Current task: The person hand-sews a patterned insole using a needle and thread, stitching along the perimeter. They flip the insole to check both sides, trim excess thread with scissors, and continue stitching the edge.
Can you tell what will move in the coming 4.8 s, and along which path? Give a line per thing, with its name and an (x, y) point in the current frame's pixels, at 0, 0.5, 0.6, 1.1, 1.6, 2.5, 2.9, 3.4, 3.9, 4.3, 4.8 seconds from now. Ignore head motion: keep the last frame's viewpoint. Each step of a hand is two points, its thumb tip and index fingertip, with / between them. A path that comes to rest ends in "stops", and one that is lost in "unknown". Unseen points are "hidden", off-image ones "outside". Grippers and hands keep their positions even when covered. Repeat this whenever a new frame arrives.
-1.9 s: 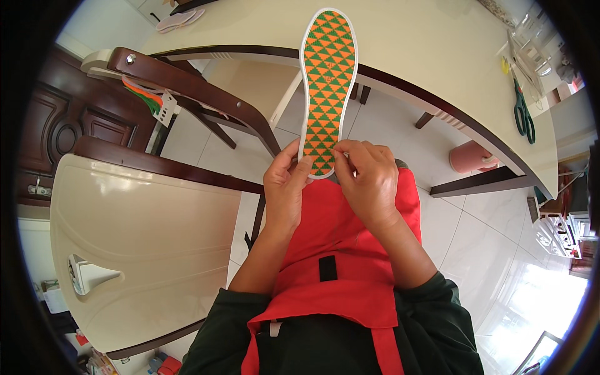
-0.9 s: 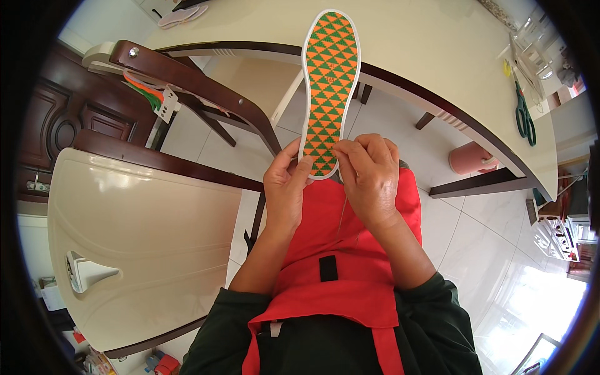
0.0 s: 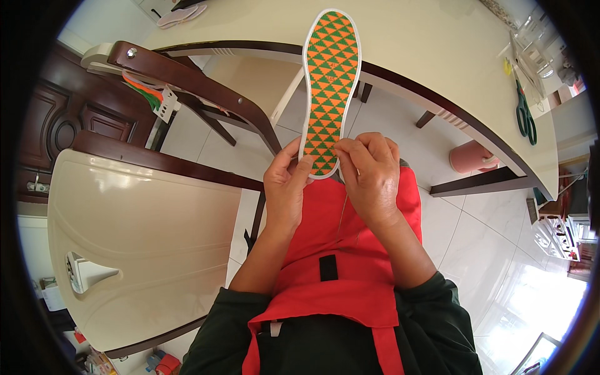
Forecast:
green and orange patterned insole: (329, 93) (331, 92) (330, 92) (329, 91) (331, 91) (335, 93) (406, 151) (405, 150) (400, 152) (381, 141) (379, 138)
left hand: (308, 156)/(304, 137) (308, 155)/(305, 136) (308, 155)/(305, 136) (308, 156)/(305, 136) (309, 157)/(305, 136) (309, 161)/(305, 140) (350, 194)/(362, 180) (354, 198)/(364, 185) (344, 171)/(326, 149) (342, 178)/(339, 166) (338, 175)/(335, 163)
right hand: (341, 151)/(342, 145) (342, 150)/(341, 145) (345, 153)/(341, 145) (343, 153)/(341, 145) (343, 150)/(342, 145) (342, 156)/(340, 147) (364, 172)/(357, 158) (369, 176)/(356, 159) (369, 171)/(352, 156) (359, 175)/(357, 157) (369, 162)/(364, 154)

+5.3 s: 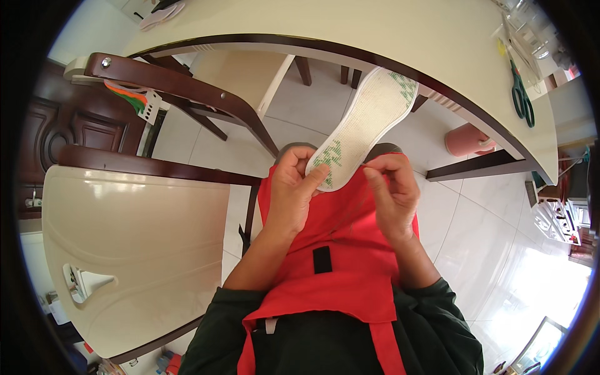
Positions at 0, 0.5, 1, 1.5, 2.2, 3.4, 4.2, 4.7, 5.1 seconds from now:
green and orange patterned insole: (364, 124) (364, 125) (364, 125) (363, 126) (365, 126) (365, 126) (332, 122) (306, 122) (309, 126)
sewing needle with green thread: (362, 166) (347, 165) (345, 165) (343, 166) (341, 168) (342, 169) (332, 167) (323, 173) (325, 170)
right hand: (368, 171)/(374, 166) (356, 167)/(359, 164) (354, 168)/(357, 165) (352, 169)/(354, 166) (349, 174)/(352, 169) (349, 177)/(351, 172) (344, 175)/(345, 168) (336, 177)/(333, 172) (332, 172)/(330, 168)

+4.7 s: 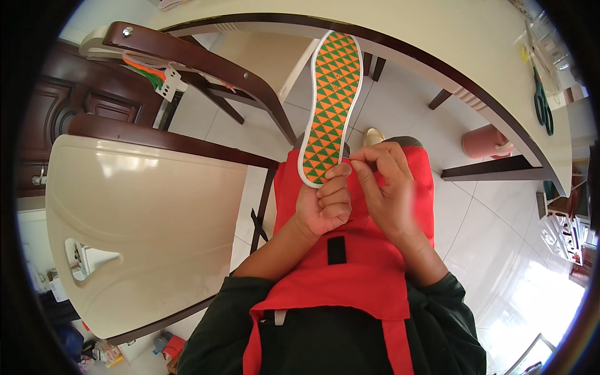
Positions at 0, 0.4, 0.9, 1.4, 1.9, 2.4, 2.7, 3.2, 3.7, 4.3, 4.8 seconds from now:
green and orange patterned insole: (333, 106) (336, 110) (356, 110) (355, 109) (354, 107) (356, 107) (358, 107) stops
sewing needle with green thread: (348, 158) (349, 155) (353, 147) (361, 161) hidden hidden hidden (361, 150) (359, 151) (357, 150) hidden
left hand: (328, 164)/(327, 175) (331, 164)/(329, 181) (324, 163)/(334, 153) (335, 167)/(332, 152) (335, 167)/(332, 153) (337, 166)/(333, 149) (337, 167)/(333, 151) (338, 168)/(334, 153) (339, 168)/(333, 151) (339, 167)/(335, 152) (341, 169)/(335, 143)
right hand: (360, 163)/(359, 157) (357, 159)/(355, 153) (361, 148)/(361, 144) (372, 162)/(371, 157) (375, 184)/(375, 185) (477, 345)/(469, 356) (449, 309)/(444, 315) (370, 154)/(371, 149) (367, 155)/(368, 149) (364, 155)/(366, 148) (365, 162)/(361, 152)

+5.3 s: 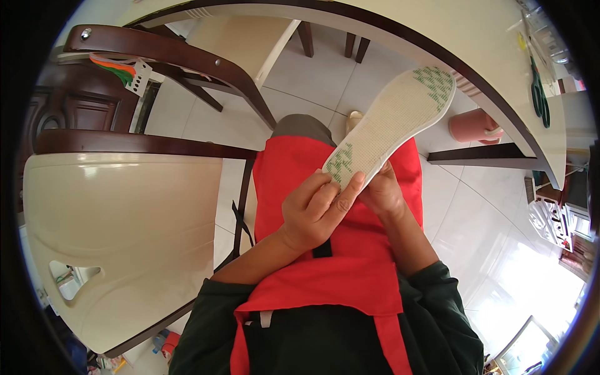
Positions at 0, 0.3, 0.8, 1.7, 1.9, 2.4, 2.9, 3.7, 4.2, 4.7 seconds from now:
green and orange patterned insole: (386, 127) (385, 128) (363, 126) (366, 122) (367, 123) (369, 124) (362, 125) (358, 126) (356, 128) (349, 116)
left hand: (340, 190)/(359, 176) (345, 192)/(363, 180) (344, 176)/(325, 144) (347, 179)/(336, 144) (348, 180)/(336, 144) (350, 182)/(339, 146) (346, 180)/(336, 145) (344, 179)/(334, 147) (342, 179)/(332, 148) (339, 174)/(330, 147)
right hand: (354, 167)/(352, 154) (355, 169)/(354, 154) (353, 168)/(343, 151) (356, 171)/(345, 153) (357, 171)/(344, 152) (357, 172)/(344, 151) (353, 173)/(338, 151) (348, 173)/(338, 153) (348, 173)/(338, 155) (370, 151)/(366, 144)

